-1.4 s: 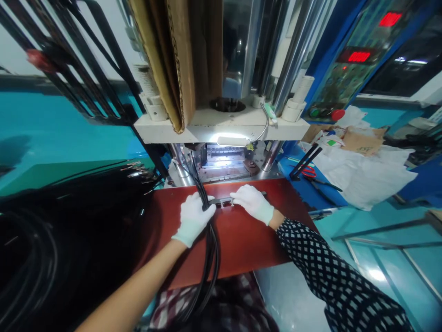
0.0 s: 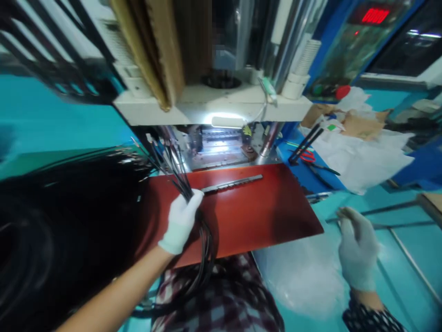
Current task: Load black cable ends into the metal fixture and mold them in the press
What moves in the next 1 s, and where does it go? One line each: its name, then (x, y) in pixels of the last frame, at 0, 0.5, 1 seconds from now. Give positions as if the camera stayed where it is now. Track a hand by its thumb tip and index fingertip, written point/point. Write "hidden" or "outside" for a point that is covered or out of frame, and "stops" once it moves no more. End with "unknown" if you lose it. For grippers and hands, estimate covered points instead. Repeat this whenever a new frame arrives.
bunch of black cables: (200, 226) (227, 234) (221, 238)
left hand: (202, 194)/(202, 195) (160, 211)/(157, 206) (139, 232)/(150, 225)
right hand: (345, 223)/(348, 211) (216, 198)/(215, 206) (213, 203)/(211, 213)

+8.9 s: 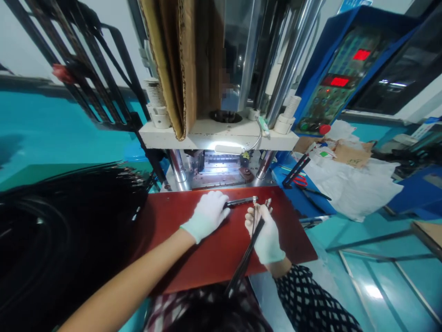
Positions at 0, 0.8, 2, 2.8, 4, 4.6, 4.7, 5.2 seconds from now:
bunch of black cables: (245, 258) (235, 254) (227, 258) (227, 257) (232, 257) stops
metal fixture bar: (229, 204) (208, 202) (195, 196) (195, 197) (196, 199) (201, 200) (203, 200) (199, 200)
left hand: (227, 210)/(226, 209) (211, 195)/(213, 206) (205, 191)/(203, 204) (204, 192)/(203, 207) (207, 195)/(207, 209) (211, 199)/(208, 210) (212, 201)/(208, 209) (208, 196)/(208, 208)
right hand: (261, 204)/(256, 206) (230, 197)/(227, 208) (206, 212)/(209, 217) (202, 212)/(209, 220) (213, 220)/(215, 216) (208, 217)/(215, 224) (208, 218)/(215, 224) (212, 211)/(215, 218)

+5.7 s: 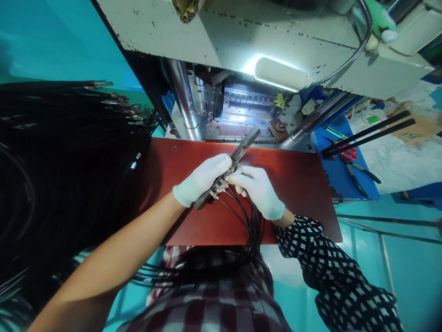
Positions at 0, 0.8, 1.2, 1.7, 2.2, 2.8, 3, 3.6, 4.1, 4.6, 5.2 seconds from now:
bunch of black cables: (253, 240) (254, 240) (255, 242) (258, 242) (256, 249) (256, 246) (256, 244) (252, 242) stops
left hand: (233, 160)/(233, 175) (234, 159)/(229, 174) (238, 167)/(230, 177) (237, 167)/(233, 178) (236, 169)/(235, 180) (241, 175)/(230, 181) (240, 169)/(231, 179) stops
right hand: (229, 175)/(235, 186) (234, 173)/(234, 175) (238, 173)/(242, 183) (284, 163)/(266, 166) (254, 173)/(255, 185) (245, 174)/(248, 184) (252, 183)/(255, 178) (257, 170)/(256, 182) (249, 169)/(254, 179) (251, 177)/(252, 174) (244, 179)/(248, 179)

